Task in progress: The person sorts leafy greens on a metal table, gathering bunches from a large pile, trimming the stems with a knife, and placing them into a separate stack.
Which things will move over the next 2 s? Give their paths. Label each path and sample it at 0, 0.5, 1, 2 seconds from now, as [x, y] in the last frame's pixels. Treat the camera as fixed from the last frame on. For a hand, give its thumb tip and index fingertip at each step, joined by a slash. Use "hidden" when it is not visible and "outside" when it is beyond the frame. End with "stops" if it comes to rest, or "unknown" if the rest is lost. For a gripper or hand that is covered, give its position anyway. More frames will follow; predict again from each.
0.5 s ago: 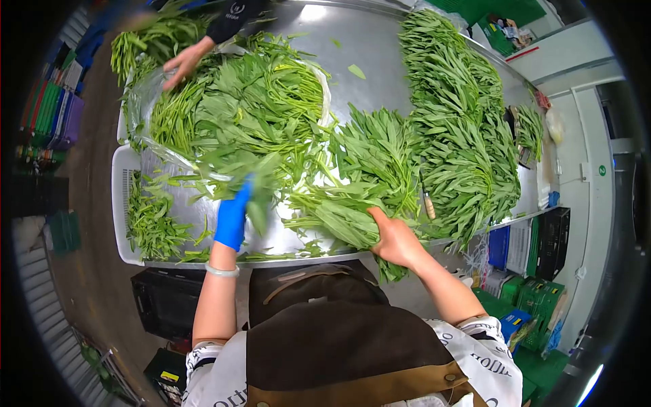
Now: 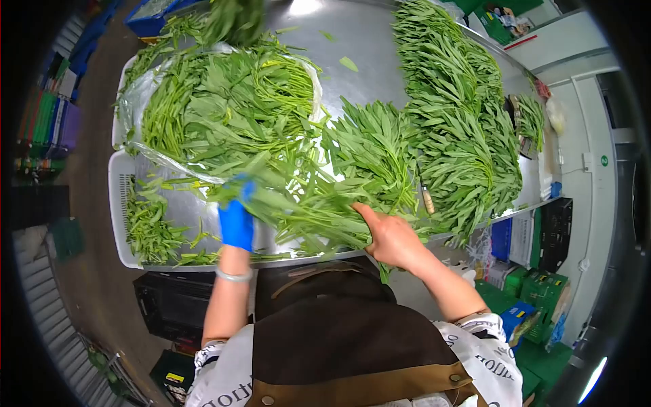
bunch of leafy greens: [341, 221] [328, 227] [324, 215] [345, 210]
left hand: [245, 187]/[244, 175] [267, 193]/[265, 185] [268, 186]/[270, 174] [313, 215]/[305, 186]
right hand: [373, 244]/[360, 203] [362, 254]/[352, 213] [355, 242]/[344, 202] [358, 240]/[347, 206]

